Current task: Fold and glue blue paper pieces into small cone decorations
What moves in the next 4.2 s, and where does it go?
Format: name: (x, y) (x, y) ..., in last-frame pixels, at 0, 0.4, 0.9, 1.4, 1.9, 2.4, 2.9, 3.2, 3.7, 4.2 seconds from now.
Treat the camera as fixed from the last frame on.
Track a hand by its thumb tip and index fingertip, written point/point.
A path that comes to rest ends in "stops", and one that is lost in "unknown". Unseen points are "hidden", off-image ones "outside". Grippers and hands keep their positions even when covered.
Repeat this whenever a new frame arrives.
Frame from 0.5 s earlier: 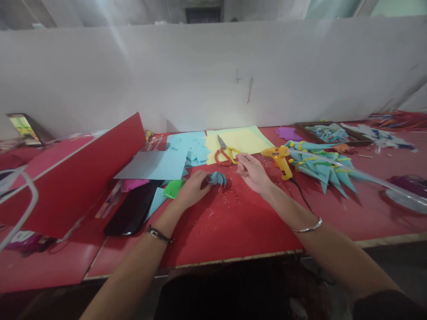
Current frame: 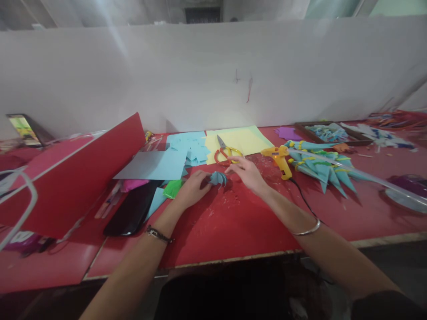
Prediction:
small blue folded paper ornament: (218, 180) (219, 181) (220, 180) (221, 181) (215, 180) (213, 188) (210, 183) (211, 178) (212, 186) (212, 181)
left hand: (210, 184)/(213, 179) (210, 183)/(214, 180) (210, 183)/(214, 180) (216, 186)/(215, 173) (214, 185)/(216, 169) (220, 193)/(220, 166) (216, 187)/(211, 165) (210, 184)/(213, 164) (218, 190)/(214, 164) (215, 188)/(210, 164)
right hand: (230, 165)/(226, 160) (225, 174)/(222, 175) (239, 154)/(240, 168) (223, 192)/(216, 176) (219, 194)/(210, 177) (221, 185)/(213, 175) (228, 172)/(218, 166) (225, 175)/(218, 174) (229, 173)/(220, 175) (228, 176)/(221, 180)

